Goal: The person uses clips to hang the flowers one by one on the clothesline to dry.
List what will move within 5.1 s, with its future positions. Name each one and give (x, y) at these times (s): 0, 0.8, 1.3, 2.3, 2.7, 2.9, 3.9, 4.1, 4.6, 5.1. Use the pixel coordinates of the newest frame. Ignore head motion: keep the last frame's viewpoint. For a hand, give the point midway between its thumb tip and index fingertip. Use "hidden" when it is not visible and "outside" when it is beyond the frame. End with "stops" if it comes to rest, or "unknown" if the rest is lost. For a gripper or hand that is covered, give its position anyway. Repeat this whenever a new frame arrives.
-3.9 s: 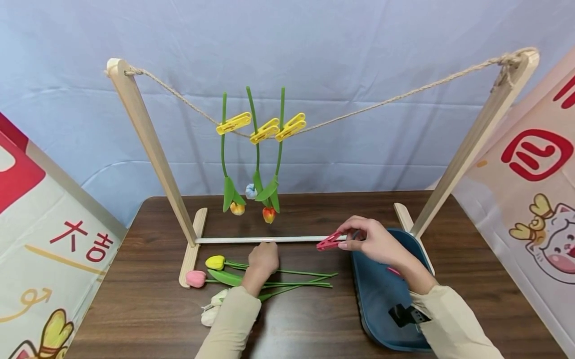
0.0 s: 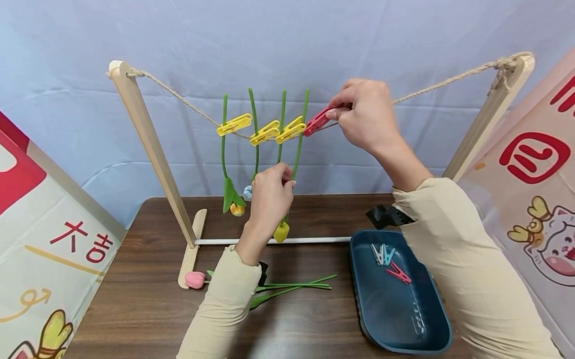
red clothespin: (399, 273) (399, 273) (399, 273) (399, 273) (396, 272) (397, 274) (370, 246) (353, 241) (325, 242) (316, 238)
left hand: (301, 178) (301, 175) (298, 173) (295, 176) (293, 179) (292, 182) (297, 221) (309, 233) (323, 245) (313, 242)
right hand: (335, 111) (326, 121) (345, 132) (398, 254) (399, 261) (399, 261) (381, 237) (368, 233) (342, 233) (332, 233)

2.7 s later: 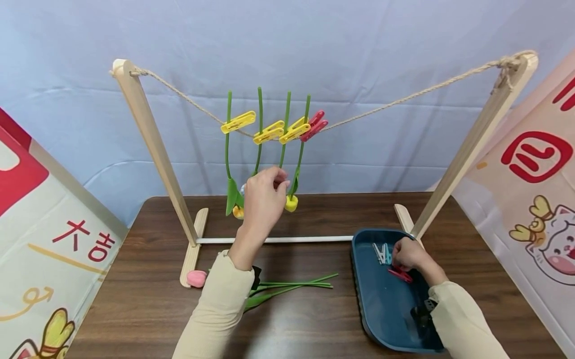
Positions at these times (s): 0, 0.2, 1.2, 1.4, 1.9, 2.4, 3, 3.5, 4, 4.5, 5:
white tulip: (274, 293) (274, 293) (274, 293) (274, 293) (274, 293) (274, 293) (274, 293) (274, 293) (273, 292) (276, 278) (285, 227)
red clothespin: (401, 273) (401, 275) (374, 246) (358, 240) (329, 241) (320, 237) (325, 234) (350, 233) (358, 233) (363, 230) (363, 228)
left hand: (296, 179) (295, 182) (300, 222) (311, 234) (325, 246) (315, 243) (304, 253) (279, 289) (280, 288) (275, 277) (288, 229)
right hand: (402, 263) (402, 263) (384, 239) (371, 234) (344, 234) (334, 234) (340, 232) (365, 232) (373, 231) (379, 229) (380, 226)

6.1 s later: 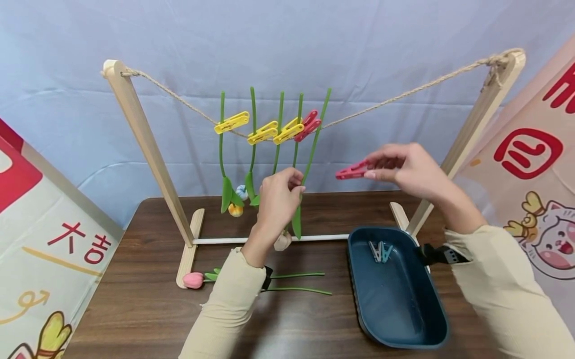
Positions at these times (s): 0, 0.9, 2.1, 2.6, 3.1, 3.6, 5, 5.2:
white tulip: (306, 175) (307, 174) (307, 170) (306, 170) (310, 162) stops
red clothespin: (352, 172) (339, 113) (332, 125) stops
light blue clothespin: (385, 252) (385, 252) (385, 252) (385, 252) (385, 252) (384, 252) (354, 233) (337, 235)
left hand: (311, 182) (312, 182) (311, 180) (308, 181) (304, 185) (301, 191) (315, 235) (323, 243)
right hand: (371, 169) (356, 105) (344, 116) (366, 142) (384, 214) (394, 244) (368, 228) (352, 230)

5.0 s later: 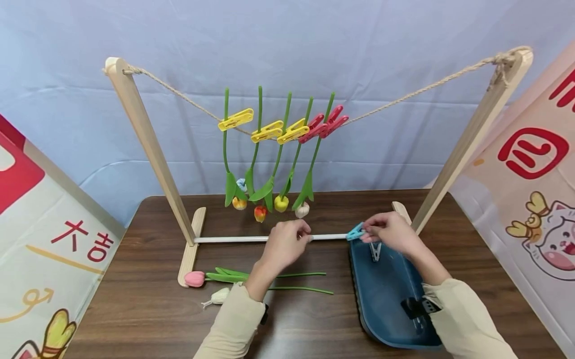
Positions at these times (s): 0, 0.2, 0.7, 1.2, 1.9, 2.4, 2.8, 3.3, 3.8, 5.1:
white tulip: (272, 288) (272, 288) (272, 288) (272, 288) (272, 288) (272, 288) (271, 288) (271, 263) (295, 210) (322, 170)
light blue clothespin: (357, 232) (340, 235) (326, 237) (319, 236) (317, 241) (338, 239) (348, 237) (361, 230) (363, 226) (369, 109)
left hand: (318, 234) (325, 242) (323, 242) (314, 240) (310, 245) (276, 278) (274, 280) (273, 262) (300, 214) (326, 179)
right hand: (371, 228) (355, 230) (341, 233) (335, 235) (335, 240) (355, 237) (364, 235) (378, 229) (381, 223) (394, 105)

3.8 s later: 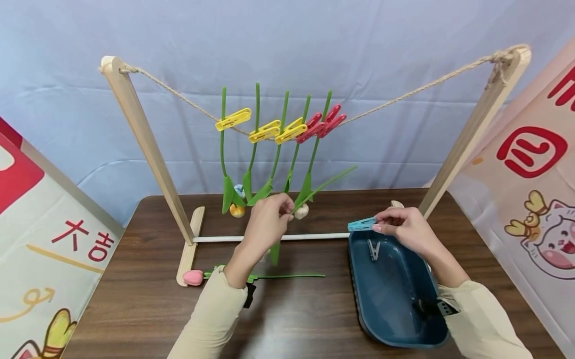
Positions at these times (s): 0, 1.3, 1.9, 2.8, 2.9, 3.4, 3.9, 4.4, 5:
white tulip: (293, 209) (320, 170) (321, 170) (326, 156) stops
light blue clothespin: (362, 225) (368, 108) (356, 122) stops
left hand: (299, 213) (325, 179) (325, 182) (325, 182) (322, 184) (313, 192) (310, 202) (307, 217) (303, 230)
right hand: (379, 223) (392, 104) (373, 113) (382, 129) (385, 137) (386, 207) (387, 242) (389, 249) (394, 247)

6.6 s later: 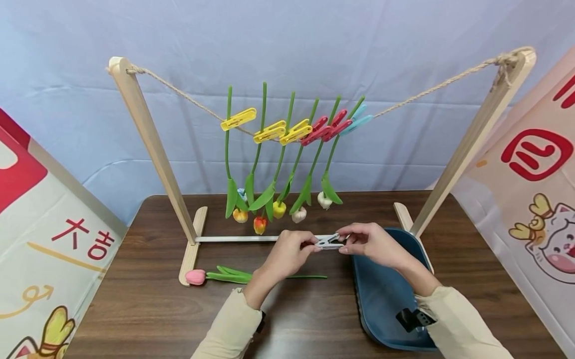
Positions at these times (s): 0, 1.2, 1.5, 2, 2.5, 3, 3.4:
pink tulip: (252, 278) (258, 277) (258, 277) (260, 267) (284, 232) (326, 194) (333, 185)
white clothespin: (329, 241) (361, 240) (363, 242) (374, 238) (377, 239) (375, 239) (378, 229)
left hand: (327, 247) (262, 275) (262, 274) (262, 266) (292, 232) (331, 197) (337, 189)
right hand: (346, 242) (377, 238) (379, 241) (391, 236) (393, 236) (392, 235) (396, 225)

